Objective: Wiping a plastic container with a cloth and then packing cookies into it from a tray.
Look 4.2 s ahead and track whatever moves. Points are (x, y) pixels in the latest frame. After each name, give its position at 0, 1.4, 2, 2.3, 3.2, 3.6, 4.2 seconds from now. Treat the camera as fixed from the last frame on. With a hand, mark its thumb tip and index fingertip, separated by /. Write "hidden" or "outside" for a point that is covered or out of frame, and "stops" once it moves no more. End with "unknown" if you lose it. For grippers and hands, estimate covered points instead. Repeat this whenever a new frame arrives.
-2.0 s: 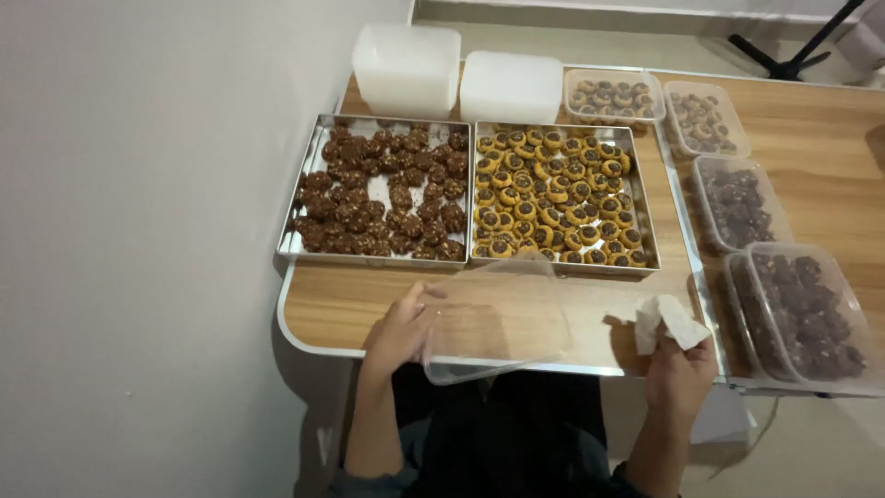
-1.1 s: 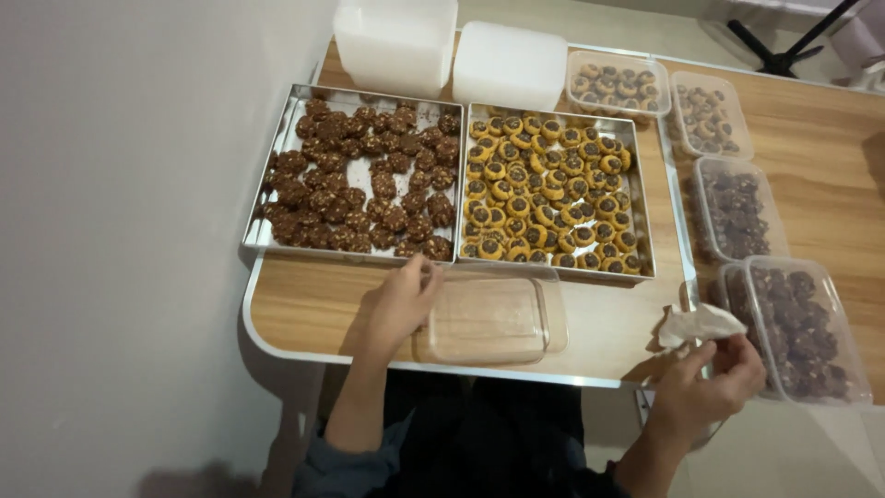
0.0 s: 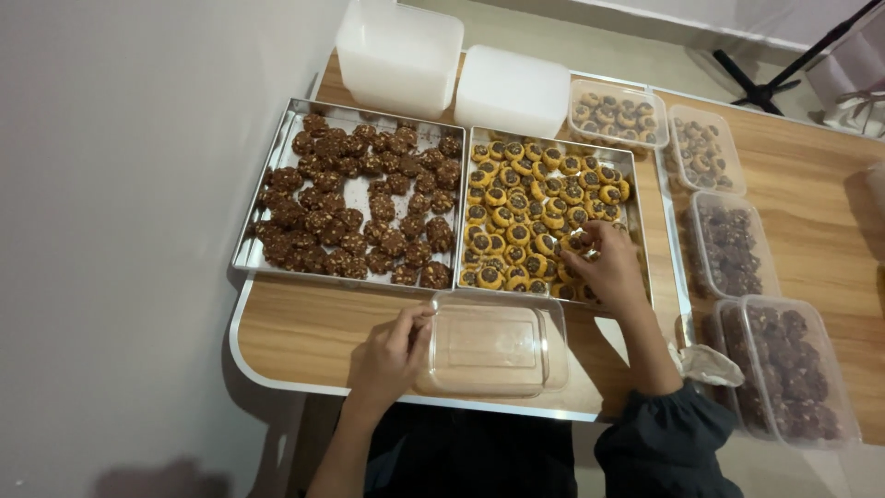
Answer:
yellow chocolate-centred cookie: (581, 243) (461, 324) (451, 321) stops
right hand: (562, 254)/(581, 228) (467, 342)/(469, 327) (457, 342)/(460, 323) (459, 336)/(462, 320) (479, 323)/(484, 299) (597, 225)/(613, 216) (581, 222)/(598, 190)

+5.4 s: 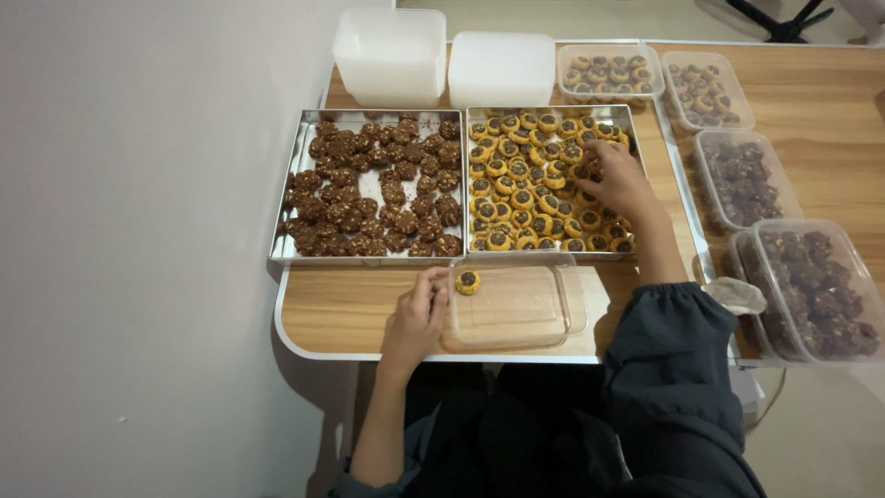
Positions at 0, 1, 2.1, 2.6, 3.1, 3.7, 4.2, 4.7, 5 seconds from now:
yellow chocolate-centred cookie: (590, 169) (499, 262) (490, 283) stops
right hand: (578, 188)/(583, 149) (507, 281)/(505, 254) (496, 300)/(501, 274) (499, 298)/(506, 276) (498, 295)/(508, 276) (501, 295)/(507, 277) (596, 198)/(614, 188) (637, 131)/(652, 124) (617, 170)/(635, 163)

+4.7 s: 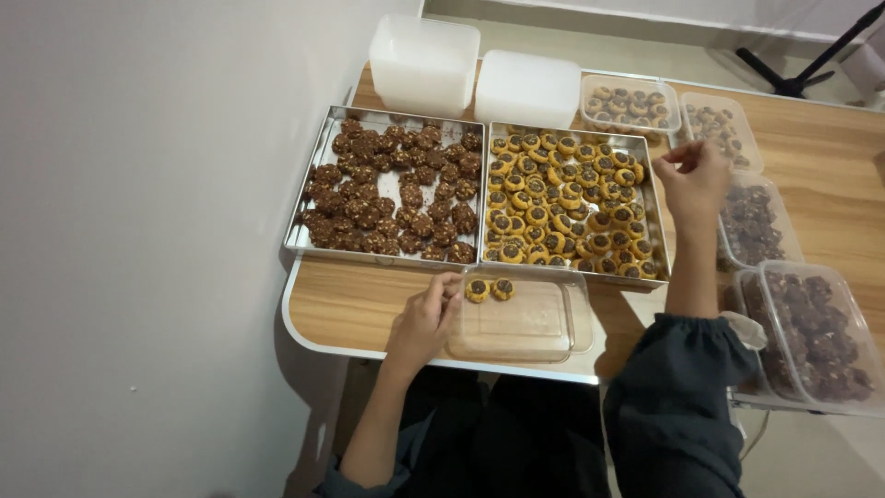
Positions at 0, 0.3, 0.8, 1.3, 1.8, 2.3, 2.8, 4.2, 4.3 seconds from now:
yellow chocolate-centred cookie: hidden hidden hidden hidden hidden (570, 148) (572, 148) (530, 289) (531, 289)
right hand: (657, 162)/(672, 157) (631, 198)/(649, 193) (614, 230)/(634, 202) (609, 232)/(630, 204) (597, 171)/(618, 158) (562, 160)/(580, 144) (563, 153)/(580, 145) (531, 304)/(554, 298) (531, 304)/(553, 297)

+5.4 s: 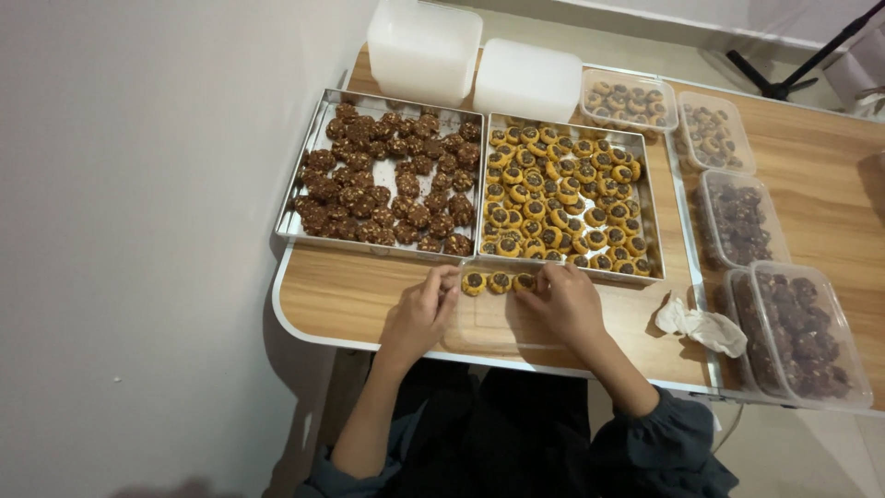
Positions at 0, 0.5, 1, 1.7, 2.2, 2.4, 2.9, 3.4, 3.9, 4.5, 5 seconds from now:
yellow chocolate-centred cookie: hidden hidden hidden (543, 135) (544, 134) (546, 132) (569, 165) (559, 285) (553, 290) stops
right hand: (516, 298)/(545, 293) (553, 247)/(577, 246) (541, 148)/(558, 141) (524, 154)/(543, 145) (526, 150)/(542, 141) (527, 148)/(545, 139) (560, 179)/(586, 172) (556, 304)/(570, 287) (548, 306)/(561, 290) (543, 308)/(560, 294) (558, 301)/(567, 296)

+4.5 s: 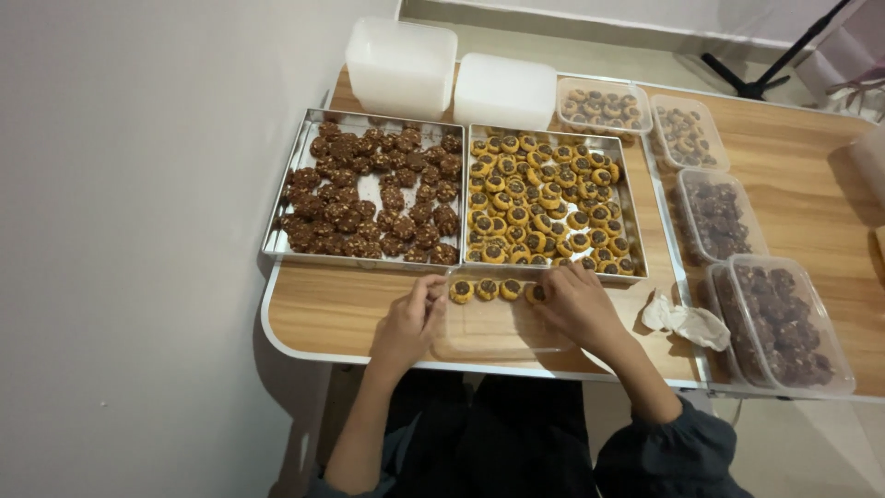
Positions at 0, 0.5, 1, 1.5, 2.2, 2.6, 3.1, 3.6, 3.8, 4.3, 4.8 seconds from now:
right hand: (533, 310)/(549, 295) (548, 302)/(556, 296) (543, 299)/(551, 297) (517, 301)/(529, 291) (530, 301)/(544, 295) (537, 301)/(547, 293) (501, 301)/(506, 299) (492, 307)/(499, 305) (481, 321)/(483, 313) (478, 323)/(483, 313) (511, 310)/(525, 309)

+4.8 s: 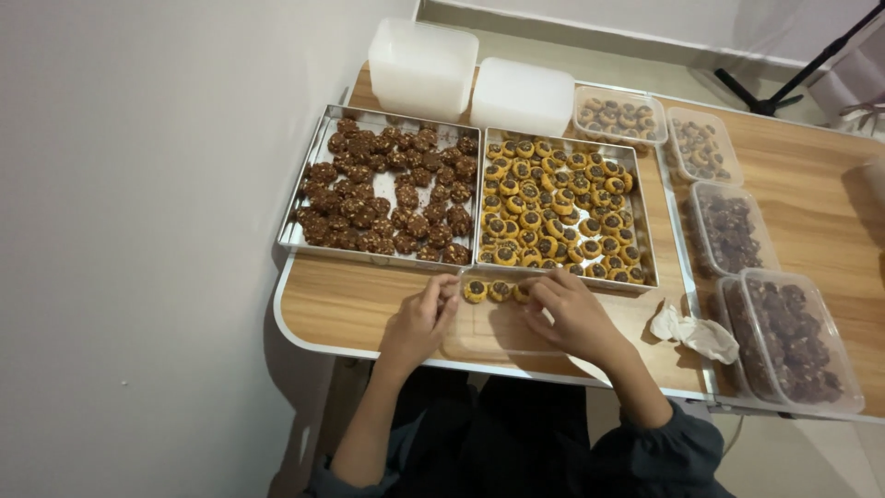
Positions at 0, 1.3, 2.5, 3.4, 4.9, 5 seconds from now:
yellow chocolate-centred cookie: hidden hidden hidden (524, 144) (480, 312) (480, 312)
right hand: (522, 312)/(536, 311) (548, 319)/(565, 317) (606, 215)/(618, 210) (527, 147)/(531, 142) (476, 327)/(494, 307) (487, 331)/(498, 312)

